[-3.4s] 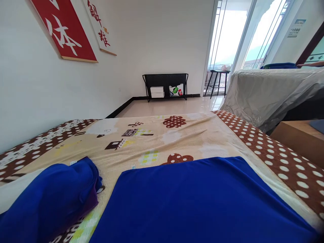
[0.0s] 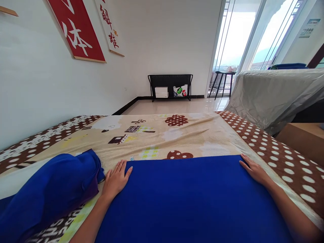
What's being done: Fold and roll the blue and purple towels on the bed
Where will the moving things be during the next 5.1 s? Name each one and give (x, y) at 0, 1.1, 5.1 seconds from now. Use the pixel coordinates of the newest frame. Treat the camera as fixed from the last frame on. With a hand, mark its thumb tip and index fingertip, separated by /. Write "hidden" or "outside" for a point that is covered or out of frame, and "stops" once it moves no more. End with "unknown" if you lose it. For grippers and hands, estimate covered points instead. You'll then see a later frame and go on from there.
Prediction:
right hand: (242, 163)/(241, 155) (228, 235)/(226, 212) unknown

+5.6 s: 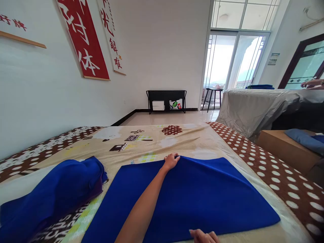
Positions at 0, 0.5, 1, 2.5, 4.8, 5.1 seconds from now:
blue towel: (178, 192) (182, 189) (188, 184) (174, 155) hidden hidden

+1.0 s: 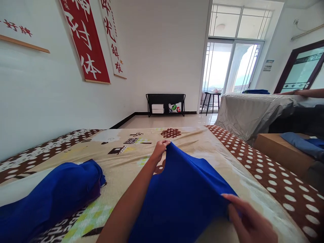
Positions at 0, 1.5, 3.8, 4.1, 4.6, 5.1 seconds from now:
blue towel: (186, 186) (173, 157) hidden hidden hidden (183, 207)
left hand: (172, 139)/(171, 143) (140, 127)/(138, 124) unknown
right hand: (231, 194)/(229, 186) (205, 122)/(207, 123) unknown

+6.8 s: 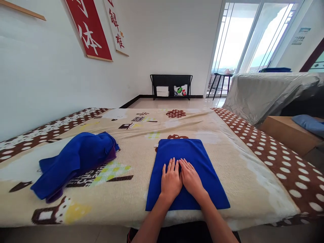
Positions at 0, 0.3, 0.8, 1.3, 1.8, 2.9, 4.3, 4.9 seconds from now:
left hand: (181, 171)/(180, 160) (180, 171)/(176, 161) (172, 168)/(169, 158) (174, 146)/(170, 140) (172, 145)/(169, 139) (171, 151)/(168, 145) (147, 209)/(152, 205) (149, 200)/(149, 204)
right hand: (183, 169)/(178, 160) (191, 169)/(193, 160) (192, 166)/(193, 156) (184, 147)/(184, 142) (190, 144)/(192, 139) (193, 151)/(197, 144) (227, 207)/(223, 199) (227, 197)/(225, 197)

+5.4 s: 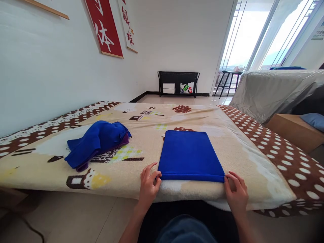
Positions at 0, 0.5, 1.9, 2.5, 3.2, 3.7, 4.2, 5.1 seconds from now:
left hand: (157, 176)/(161, 178) (157, 176)/(162, 177) (168, 188)/(179, 175) (157, 181)/(164, 176) (158, 173)/(158, 173) (185, 177)/(192, 171) (181, 177)/(187, 169) (190, 173)/(191, 164)
right hand: (226, 179)/(227, 176) (191, 197)/(184, 187) (210, 188)/(206, 176) (223, 184)/(220, 177) (221, 173)/(223, 173) (196, 175)/(192, 169) (203, 177)/(197, 168) (193, 173)/(189, 163)

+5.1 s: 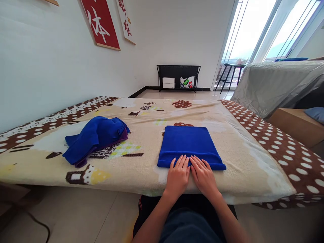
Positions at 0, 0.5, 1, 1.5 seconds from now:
left hand: (190, 169)/(191, 159) (168, 165)/(170, 156) (158, 170)/(166, 163) (158, 166)/(162, 162)
right hand: (192, 168)/(188, 159) (212, 166)/(212, 156) (222, 171)/(220, 166) (222, 171)/(220, 164)

